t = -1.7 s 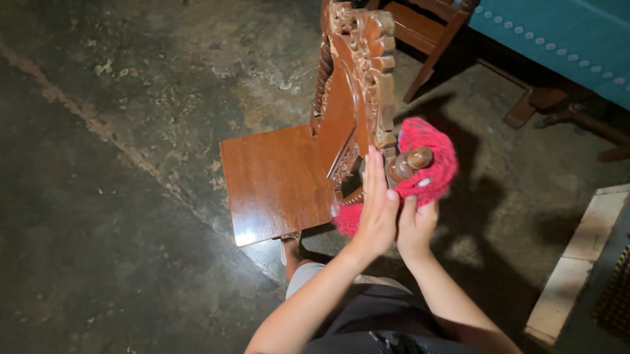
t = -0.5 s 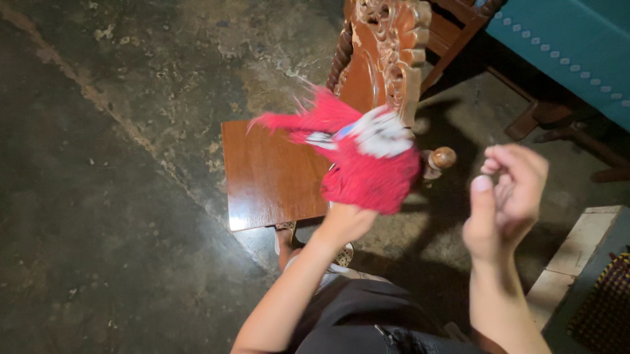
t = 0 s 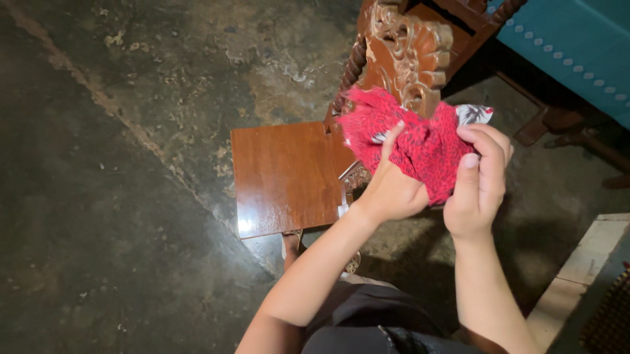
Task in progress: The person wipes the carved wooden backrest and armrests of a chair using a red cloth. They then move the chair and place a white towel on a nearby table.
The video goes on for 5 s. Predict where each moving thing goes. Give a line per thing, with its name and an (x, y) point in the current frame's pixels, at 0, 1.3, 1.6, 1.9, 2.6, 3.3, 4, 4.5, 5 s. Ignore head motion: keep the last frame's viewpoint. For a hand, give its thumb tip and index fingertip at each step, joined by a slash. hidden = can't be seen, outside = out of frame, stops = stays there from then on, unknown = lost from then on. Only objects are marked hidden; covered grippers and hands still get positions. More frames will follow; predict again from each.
red patterned cloth: (418, 146) (399, 166) (395, 157) (369, 182) (366, 167) (392, 196) (395, 173) (389, 135) (377, 172)
left hand: (442, 179)/(452, 145) (422, 210)/(421, 167) (416, 190)/(407, 152) (384, 186)/(370, 164) (399, 195)/(385, 165) (387, 196)/(384, 169) (426, 196)/(418, 164) (399, 110)/(387, 87) (369, 141)/(356, 131)
right hand: (466, 154)/(460, 137) (458, 162)/(447, 147) (461, 169)/(446, 156) (461, 167)/(447, 156) (467, 163)/(453, 155) (464, 165)/(449, 154) (462, 157)/(446, 149) (461, 156)/(446, 150) (456, 158)/(442, 150)

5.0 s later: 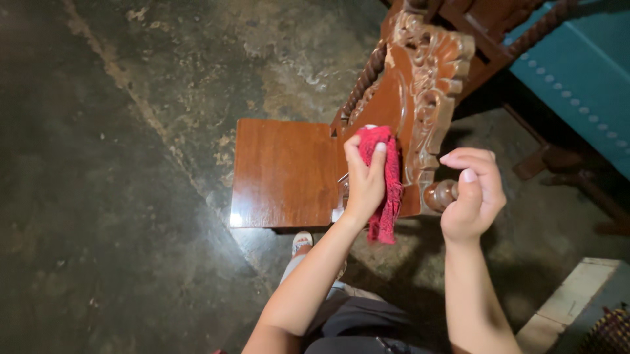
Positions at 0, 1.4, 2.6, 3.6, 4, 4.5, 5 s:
red patterned cloth: (384, 177) (375, 163) (382, 174) (384, 166) (384, 169) (379, 159) (374, 173)
left hand: (381, 147)/(369, 135) (392, 147)/(386, 133) (402, 136)/(401, 123) (406, 133)/(400, 130) (404, 145)/(399, 141) (403, 152)/(402, 132) (380, 172)/(397, 151)
right hand: (465, 172)/(453, 163) (444, 175)/(434, 166) (451, 178)/(441, 172) stops

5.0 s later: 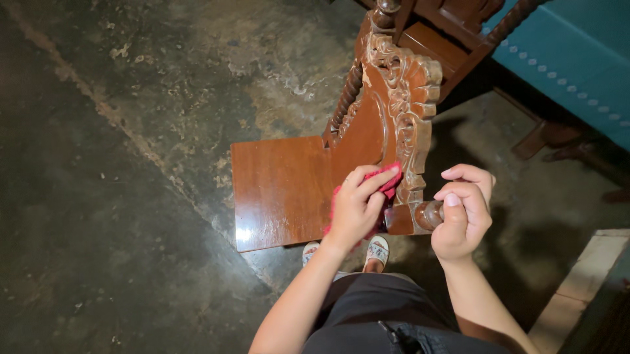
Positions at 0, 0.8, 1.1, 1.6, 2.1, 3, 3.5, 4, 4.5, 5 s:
red patterned cloth: (372, 195) (377, 196) (380, 181) (385, 182) (388, 182) (382, 197) (379, 190) (362, 221) (366, 180) (387, 177)
left hand: (378, 192)/(392, 171) (389, 165)/(387, 153) (392, 156)/(393, 142) (396, 151)/(392, 141) (399, 144)/(391, 143) (396, 164)/(387, 162) (398, 164)/(393, 154) (357, 193)/(357, 180) (383, 180)/(363, 155) (416, 197)/(413, 163)
right hand: (448, 196)/(439, 195) (448, 196)/(439, 195) (447, 197)/(438, 196) (445, 197)/(437, 197) (448, 199)/(439, 201) (444, 199)/(439, 203) (443, 200)/(438, 204) (442, 201)/(436, 205) (442, 201)/(437, 205) (444, 211)/(437, 211)

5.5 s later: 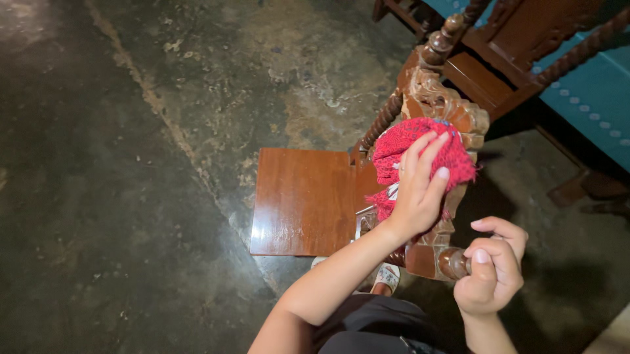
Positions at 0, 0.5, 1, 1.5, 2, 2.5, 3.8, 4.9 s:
red patterned cloth: (418, 160) (401, 160) (396, 165) (386, 177) (386, 143) (396, 201) (403, 97) (399, 164)
left hand: (445, 172)/(443, 137) (424, 146)/(417, 122) (420, 163)/(415, 143) (411, 168)/(407, 149) (410, 138)/(404, 117) (407, 209)/(408, 192) (436, 75)/(443, 72) (421, 176)/(414, 149)
right hand: (477, 252)/(466, 250) (476, 261)/(460, 252) (439, 165)/(437, 149) (417, 160)/(405, 158) (426, 159)/(407, 159) (479, 147)/(493, 109) (394, 239)/(394, 235) (429, 218)/(429, 215)

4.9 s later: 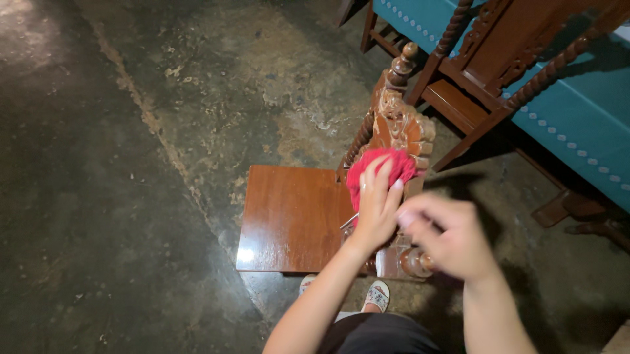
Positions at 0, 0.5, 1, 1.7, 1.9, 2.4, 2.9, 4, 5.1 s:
red patterned cloth: (379, 172) (378, 227) (377, 241) (420, 287) (410, 276) (340, 236) (300, 192) (292, 183) (261, 217)
carved wooden chair: (345, 197) (345, 197) (340, 201) (381, 223) (377, 216) (387, 204) (391, 191) (402, 203) (370, 231)
left hand: (399, 183)/(393, 158) (443, 307)/(426, 246) (435, 302)/(422, 282) outside outside/(436, 351) (370, 287)/(366, 270) (331, 234)/(332, 215) (288, 168)/(285, 165) (261, 207)/(263, 216)
right hand: (404, 218)/(404, 216) (396, 61)/(398, 46) (415, 58)/(412, 67) (550, 138)/(538, 149) (546, 135)/(537, 142) (561, 150)/(547, 158) (575, 193)/(563, 194) (523, 233)/(506, 237) (519, 279)/(508, 310)

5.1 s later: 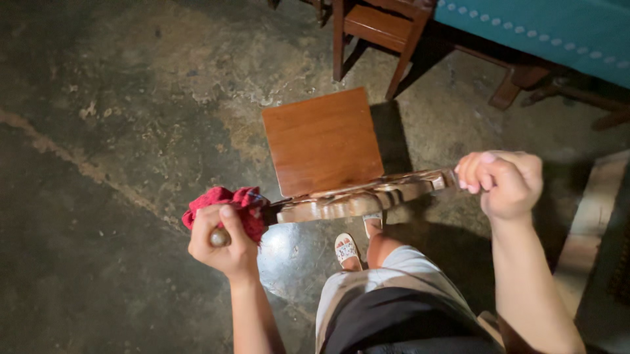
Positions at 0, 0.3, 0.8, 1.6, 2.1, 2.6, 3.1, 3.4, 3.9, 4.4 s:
red patterned cloth: (228, 211) (255, 193) (340, 116) (401, 49) (421, 18) (420, 15) outside outside outside outside
carved wooden chair: (335, 177) (356, 174) (426, 141) (482, 83) (522, 39) (499, 35) (468, 48) (464, 57) (499, 34) outside
left hand: (224, 202)/(231, 210) (263, 192)/(265, 205) (359, 115)/(355, 127) (419, 26)/(408, 45) (427, 1)/(418, 16) (424, 21)/(415, 26) outside/(408, 9) outside/(405, 3) outside outside
right hand: (489, 160)/(489, 193) (549, 192)/(533, 227) (613, 238)/(584, 256) outside outside outside (602, 176)/outside outside/(615, 197) outside outside

